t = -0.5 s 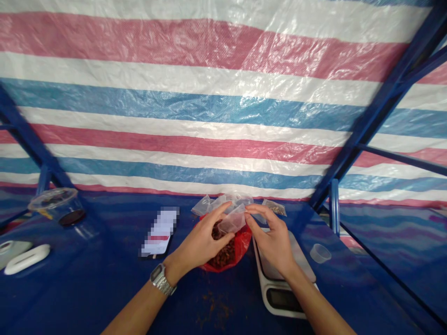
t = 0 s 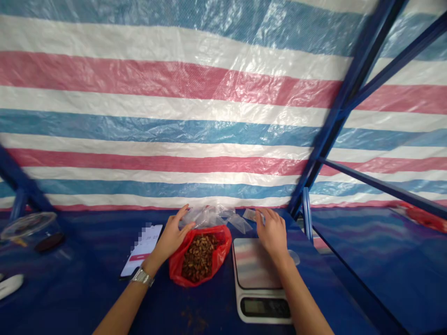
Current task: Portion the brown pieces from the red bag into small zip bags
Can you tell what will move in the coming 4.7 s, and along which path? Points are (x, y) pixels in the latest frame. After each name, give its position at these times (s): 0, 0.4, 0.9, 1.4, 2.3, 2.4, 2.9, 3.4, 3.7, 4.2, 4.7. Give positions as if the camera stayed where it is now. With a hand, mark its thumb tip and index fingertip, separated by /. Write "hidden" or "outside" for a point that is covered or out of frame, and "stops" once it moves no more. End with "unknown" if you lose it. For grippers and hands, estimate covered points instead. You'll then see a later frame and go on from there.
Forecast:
small clear zip bag: (251, 215) (254, 216) (211, 222) (213, 227) (208, 226) (210, 226) (210, 228) (197, 231) (194, 226) (211, 236) (212, 234)
left hand: (191, 221)/(186, 205) (178, 215)/(183, 210) (204, 226)/(208, 230) (209, 232)/(209, 237) (213, 240)/(212, 236) (213, 240)/(212, 236) (207, 239)/(210, 237) (200, 226)/(194, 221) (206, 234)/(194, 212) (219, 253)/(212, 220) (216, 250)/(216, 232)
right hand: (257, 213)/(255, 210) (259, 223)/(255, 223) (226, 234)/(218, 221) (223, 235)/(220, 230) (216, 241)/(212, 238) (215, 242)/(212, 239) (217, 238)/(216, 238) (212, 244)/(207, 245) (219, 237)/(215, 236) (217, 238)/(215, 228) (221, 236)/(216, 224)

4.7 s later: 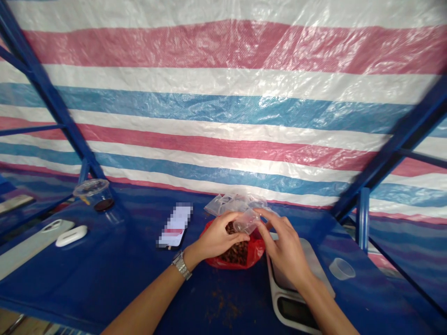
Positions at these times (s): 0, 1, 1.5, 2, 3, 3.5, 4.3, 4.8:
small clear zip bag: (247, 221) (248, 224) (272, 211) (271, 211) (271, 211) (271, 211) (266, 210) (273, 201)
left hand: (252, 238)/(251, 220) (248, 234)/(251, 215) (209, 200)/(209, 200) (223, 231)/(217, 228) (232, 219)/(233, 224) (216, 238)/(226, 240) (209, 242)/(225, 231) (221, 237)/(231, 239)
right hand: (258, 225)/(253, 212) (263, 224)/(260, 220) (282, 204)/(286, 206) (258, 228)/(259, 223) (309, 203)/(301, 203) (327, 283)/(317, 270) (269, 221)/(260, 221) (281, 206)/(278, 199)

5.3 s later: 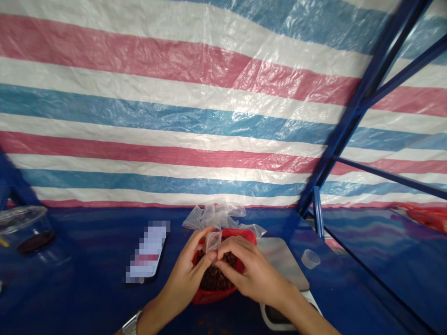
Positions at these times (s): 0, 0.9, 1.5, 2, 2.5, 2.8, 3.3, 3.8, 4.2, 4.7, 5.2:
small clear zip bag: (213, 242) (201, 236) (208, 249) (210, 253) (205, 251) (199, 236) (205, 244) (203, 242) (203, 239) (196, 241) (194, 238)
small clear plastic cup: (310, 259) (310, 259) (287, 237) (256, 242) (223, 248) (217, 238) (219, 236) (213, 238) (215, 234) (224, 240) (214, 251)
left hand: (212, 247)/(213, 231) (205, 239)/(204, 229) (217, 272)/(214, 237) (215, 288)/(220, 244) (220, 273)/(212, 237) (206, 247)/(205, 231) (213, 253)/(212, 227) (208, 246)/(211, 228) (208, 244)/(209, 223) (201, 240)/(199, 235) (197, 233)/(198, 232)
right hand: (217, 263)/(215, 262) (285, 220)/(278, 217) (284, 242)/(286, 226) (236, 242)/(215, 236) (225, 252)/(205, 230) (222, 244)/(215, 220) (217, 245)/(212, 221) (215, 249)/(206, 237) (229, 244)/(211, 231) (239, 249)/(219, 240) (218, 258)/(205, 251)

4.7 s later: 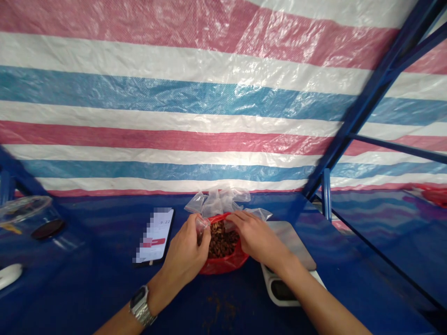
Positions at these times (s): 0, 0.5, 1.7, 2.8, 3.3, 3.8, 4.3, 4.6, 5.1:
small clear zip bag: (261, 214) (261, 214) (261, 214) (261, 214) (261, 214) (261, 214) (261, 214) (260, 212) (246, 204)
small clear zip bag: (201, 226) (198, 224) (194, 217) (208, 225) (207, 222) (201, 225) (204, 227) stops
small clear plastic cup: (229, 225) (218, 236) (222, 229) (218, 219) (225, 222) (222, 232) stops
digital kitchen scale: (289, 261) (289, 261) (289, 261) (289, 261) (289, 261) (285, 263) (298, 253) (313, 255) (303, 253)
left hand: (206, 226)/(203, 220) (201, 219)/(202, 218) (198, 219)/(195, 208) (210, 232)/(209, 211) (209, 230)/(206, 209) (199, 228)/(203, 209) (205, 233)/(210, 215) stops
right hand: (244, 233)/(224, 225) (224, 242)/(210, 235) (232, 232)/(219, 225) (228, 222)/(212, 215) (231, 226)/(221, 219) (282, 253)/(275, 239) (279, 251)/(291, 223) (256, 219)/(259, 209) (324, 248)/(318, 235)

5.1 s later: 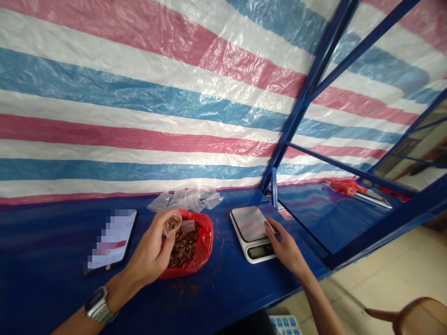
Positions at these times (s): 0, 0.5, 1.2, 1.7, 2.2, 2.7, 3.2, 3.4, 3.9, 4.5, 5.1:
small clear zip bag: (172, 224) (171, 225) (171, 225) (182, 230) (189, 237) (247, 224) (247, 224) (247, 224) (247, 224) (238, 225) (166, 222)
left hand: (173, 229)/(179, 211) (174, 229)/(179, 212) (175, 230)/(179, 212) (180, 222)/(187, 207) (184, 230)/(195, 210) (179, 233)/(189, 212) (174, 229)/(185, 214) (172, 226)/(182, 212) (171, 226)/(181, 214) (173, 223)/(181, 216) (167, 212)/(170, 208)
right hand: (269, 227)/(267, 219) (265, 244)/(263, 220) (272, 242)/(259, 217) (201, 242)/(200, 221) (193, 229)/(191, 227) (254, 202)/(253, 196) (273, 204)/(268, 203) (273, 204)/(268, 203) (264, 206)/(259, 206) (240, 216)/(234, 207) (184, 222)/(183, 219)

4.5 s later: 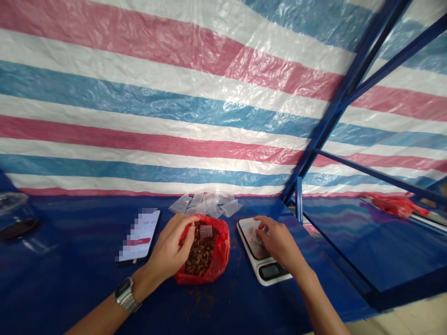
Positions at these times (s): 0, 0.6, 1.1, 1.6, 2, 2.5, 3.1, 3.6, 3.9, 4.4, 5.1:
small clear zip bag: (257, 237) (186, 226) (179, 228) (176, 225) (176, 226) (193, 228) (192, 229) (189, 228) (191, 227) (257, 229) (259, 230)
small clear plastic cup: (206, 232) (206, 232) (199, 238) (193, 244) (192, 248) (203, 221) (204, 221) (205, 242) stops
left hand: (192, 228)/(200, 222) (187, 216)/(190, 212) (168, 210)/(173, 215) (163, 210)/(168, 214) (166, 211)/(169, 211) (200, 229)/(202, 224) (201, 231)/(199, 220) (197, 229)/(193, 218) (195, 232)/(191, 212) (188, 225)/(186, 206) (188, 225)/(190, 210)
right hand: (259, 228)/(253, 218) (203, 228)/(202, 224) (204, 240)/(190, 240) (198, 247)/(188, 247) (200, 246)/(190, 245) (205, 225)/(198, 215) (210, 225)/(199, 216) (215, 241)/(207, 236) (193, 240)/(190, 220) (257, 230)/(253, 222) (262, 207)/(258, 206)

